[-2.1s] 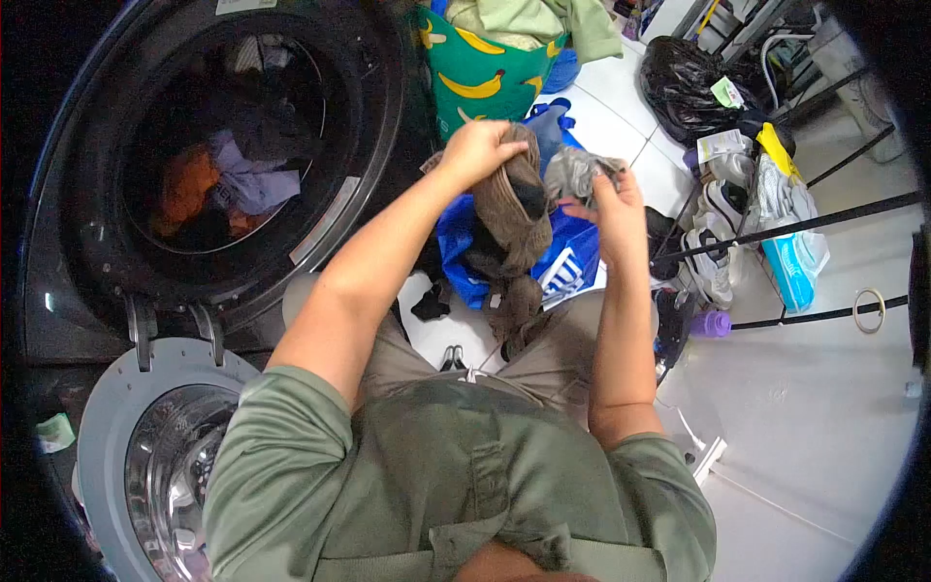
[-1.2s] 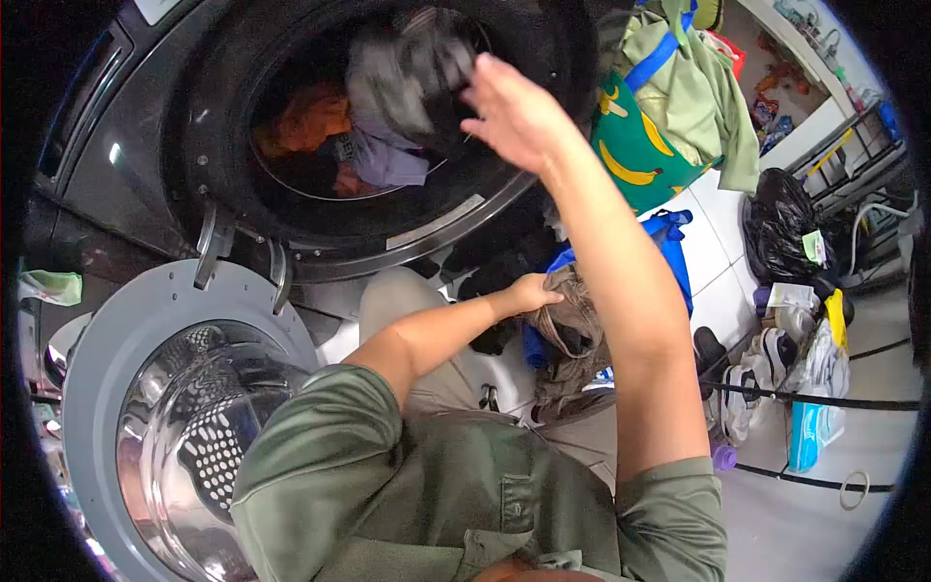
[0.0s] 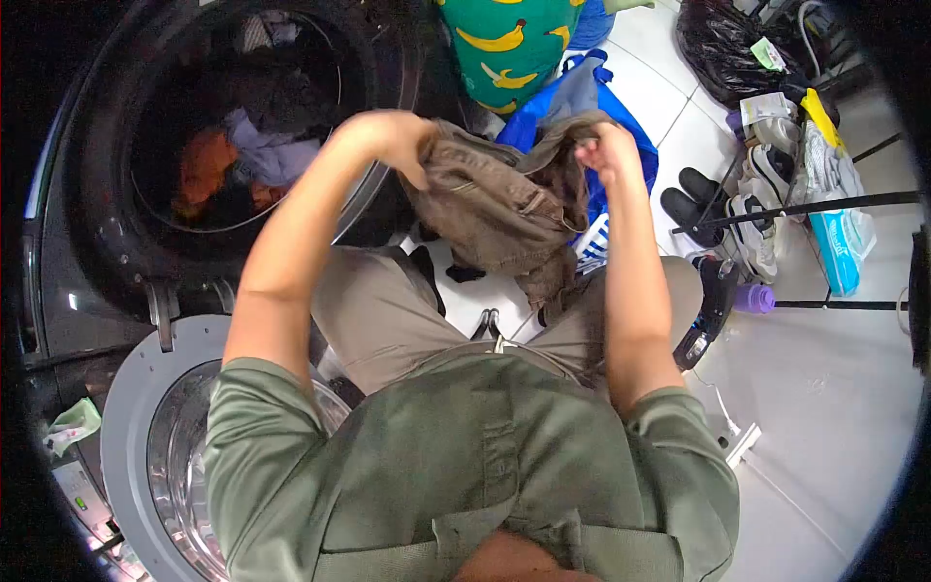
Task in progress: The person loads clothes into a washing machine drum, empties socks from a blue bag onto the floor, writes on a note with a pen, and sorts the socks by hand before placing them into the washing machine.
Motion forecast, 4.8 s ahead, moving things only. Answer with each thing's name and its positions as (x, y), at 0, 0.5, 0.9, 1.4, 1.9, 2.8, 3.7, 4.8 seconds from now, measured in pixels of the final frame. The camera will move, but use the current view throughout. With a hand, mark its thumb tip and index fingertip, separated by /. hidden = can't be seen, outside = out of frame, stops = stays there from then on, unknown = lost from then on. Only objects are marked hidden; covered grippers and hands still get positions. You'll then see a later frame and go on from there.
brown trousers: (502, 204) (500, 206) (502, 210) (515, 225) (495, 190) (348, 147) (337, 107) (338, 141)
left hand: (432, 187)/(456, 146) (462, 157)/(489, 160) (499, 160)/(505, 156) (531, 179)/(527, 178) (441, 71)/(464, 82) unknown
right hand: (586, 131)/(577, 129) (519, 187)/(516, 181) (523, 179)/(520, 174) (502, 172)/(507, 165) (579, 158)/(575, 110) (513, 137)/(504, 132) (442, 71)/(424, 63) (470, 104)/(467, 106)

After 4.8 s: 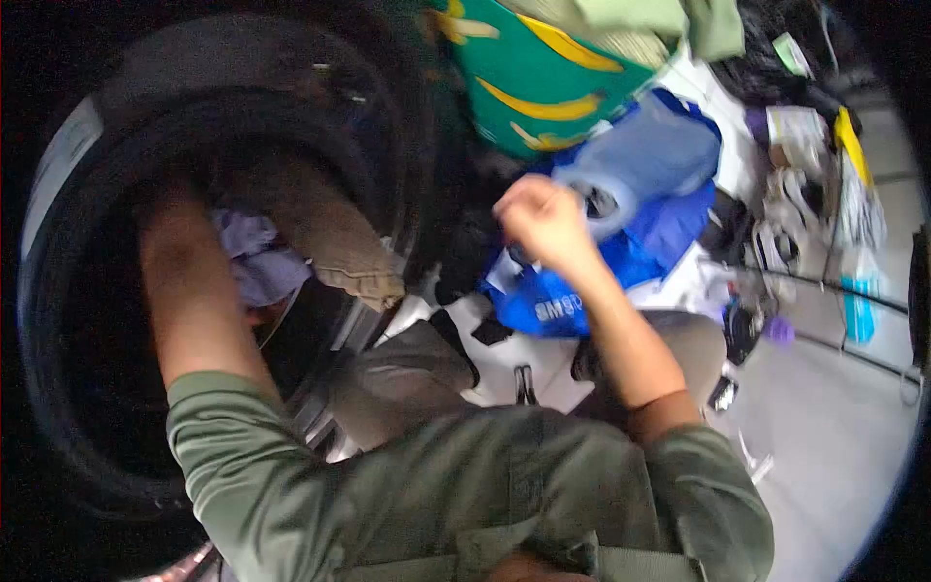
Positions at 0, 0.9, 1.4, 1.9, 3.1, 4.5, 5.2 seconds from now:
brown trousers: (323, 226) (339, 249) stops
blue shopping bag: (633, 204) (612, 244) (573, 242) (543, 288) (587, 285) (724, 400) outside
left hand: (185, 135)/(173, 141) (470, 300)/(489, 244) (452, 312)/(459, 248) (495, 290)/(492, 286) (462, 273)/(438, 249) unknown
right hand: (513, 211)/(507, 209) (614, 308)/(614, 307) (692, 191)/(705, 169) (620, 313)/(634, 295) (523, 271)/(509, 264) unknown

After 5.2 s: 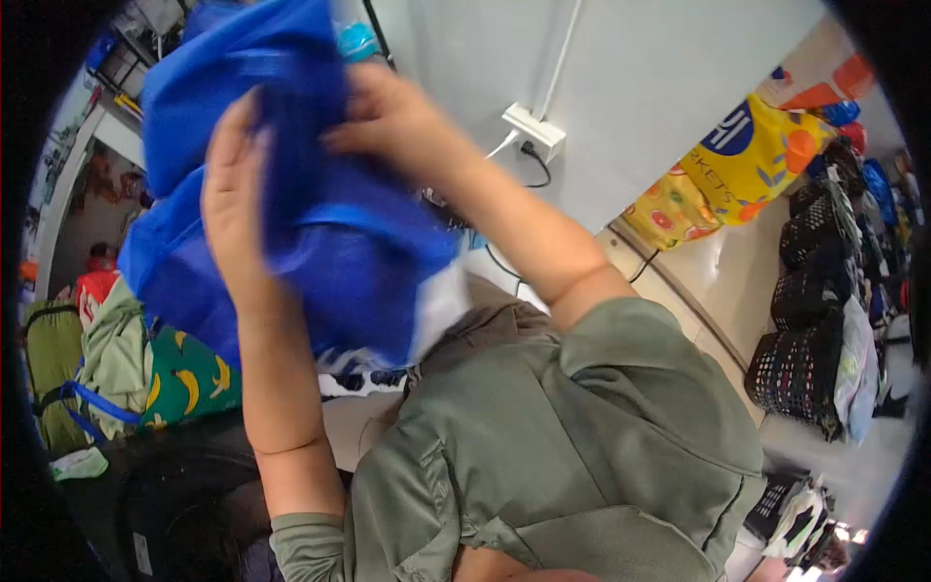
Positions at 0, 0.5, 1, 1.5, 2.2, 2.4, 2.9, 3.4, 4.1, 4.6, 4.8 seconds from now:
blue shopping bag: (298, 204) (697, 320) (729, 272) (505, 276) stops
blue-grey underwear: (386, 361) (386, 361) (386, 361) (372, 363) (260, 400) (239, 426) (260, 547) hidden hidden hidden hidden
bunch of black socks: hidden (304, 408) (304, 408) (304, 408) (304, 408) (304, 408) (304, 408) (304, 408) (296, 407) (314, 361) (294, 364)
left hand: (276, 140)/(267, 88) (257, 205)/(271, 185) (243, 335)/(243, 332) (374, 380)/(381, 389) (283, 410)/(282, 403) (269, 448)/(266, 445) outside (223, 553)/(221, 558) (239, 478)/(239, 475) (239, 459)/(238, 458) (237, 463)/(236, 460)
right hand: (326, 152)/(311, 101) (789, 306)/(793, 298) (720, 273)/(726, 271) (424, 221)/(432, 221) (355, 345)/(350, 341) (355, 331)/(354, 326) (353, 341)/(356, 337) (331, 400)/(335, 403) (292, 398)/(286, 394) (328, 386)/(326, 387) (279, 355)/(274, 350)

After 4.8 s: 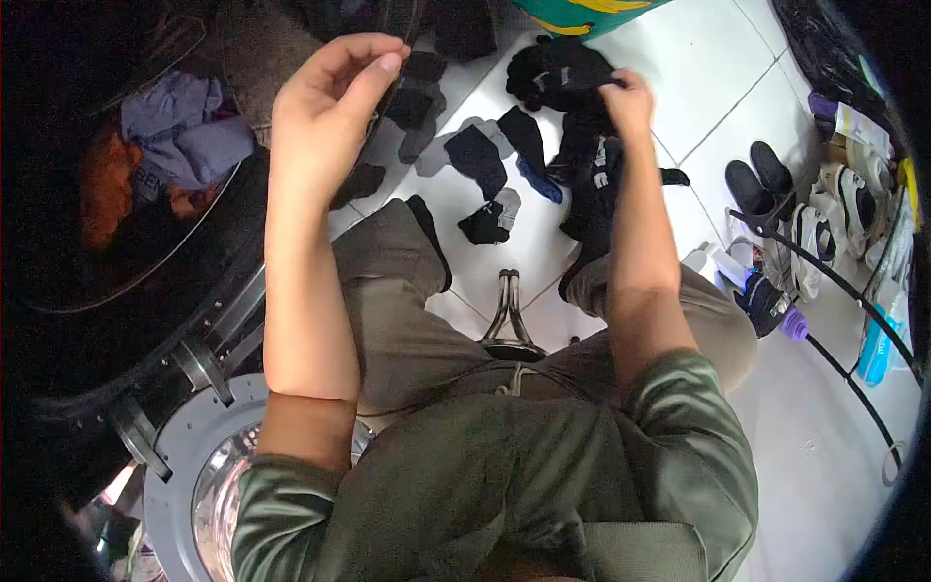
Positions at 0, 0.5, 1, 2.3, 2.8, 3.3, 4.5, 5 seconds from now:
bunch of black socks: (561, 73) (584, 79) stops
long black sock: (669, 176) (652, 177) (678, 121) (624, 65) hidden hidden hidden hidden
left hand: (391, 59)/(399, 46) (402, 74)/(403, 62) (390, 85)/(392, 72) (385, 84)/(380, 71) (507, 70)/(502, 56) (536, 93)/(532, 83) unknown
right hand: (602, 88)/(609, 78) (597, 171)/(622, 165) (688, 113)/(706, 123) (476, 174)/(475, 161) (657, 247)/(678, 209) (564, 422)/(557, 423) unknown

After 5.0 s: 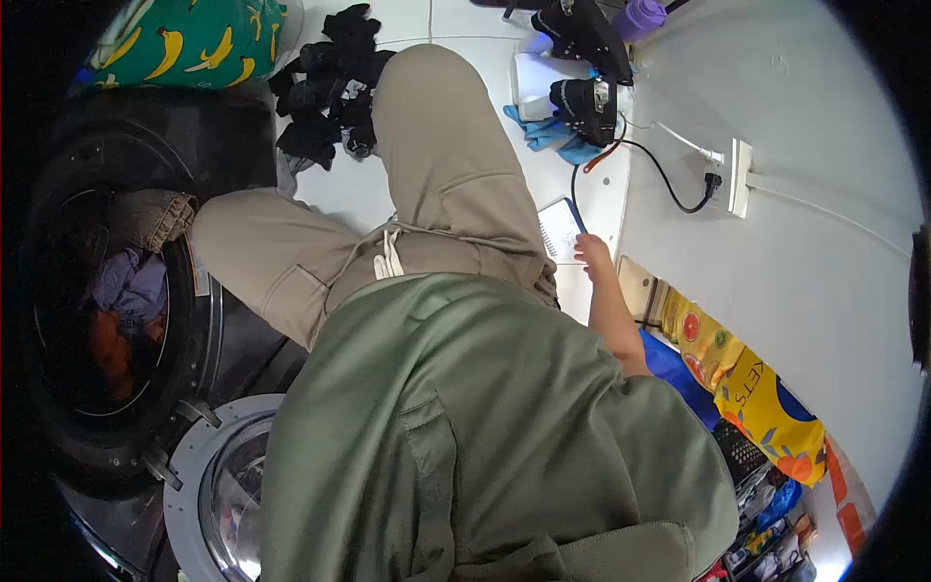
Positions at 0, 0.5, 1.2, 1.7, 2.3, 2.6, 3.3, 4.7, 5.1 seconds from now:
brown trousers: (148, 218) (148, 218) (138, 211) (145, 231) (52, 251) stops

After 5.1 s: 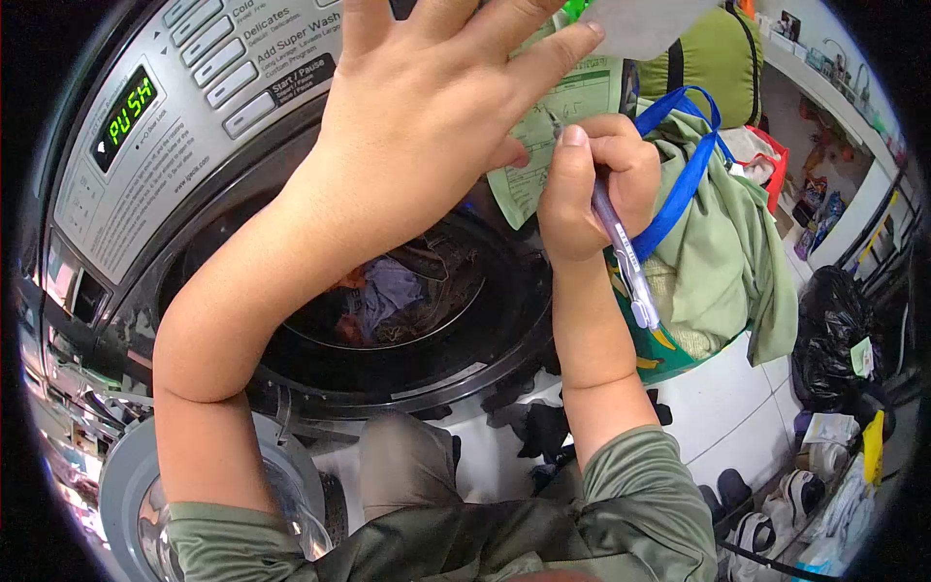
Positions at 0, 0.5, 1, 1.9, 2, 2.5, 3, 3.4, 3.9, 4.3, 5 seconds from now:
purple pen: (611, 226) (602, 234) (608, 218) (722, 260) (738, 264) (675, 191) (653, 183) (657, 179) (654, 186) (719, 215) (613, 536)
white receipt with red writing: (647, 22) (651, 20) (653, 19) (647, 74) (608, 92) (576, 101) (577, 88) (576, 90) (575, 89) (583, 127) hidden
left hand: (519, 134)/(551, 50) (537, 102)/(561, 37) (513, 115)/(561, 31) (546, 122)/(582, 72) (545, 163)/(571, 129) (477, 178)/(533, 153) (481, 181)/(526, 154) (483, 179)/(516, 154) (485, 174)/(508, 147) (498, 188)/(510, 160) (522, 467)/(513, 464)
right hand: (565, 131)/(591, 148) (558, 127)/(578, 154) (574, 126)/(592, 146) (746, 194)/(724, 197) (764, 205)/(747, 205) (635, 102)/(659, 119) (623, 85)/(631, 107) (621, 83)/(630, 108) (626, 93)/(630, 111) (684, 118)/(684, 134) (605, 536)/(602, 538)

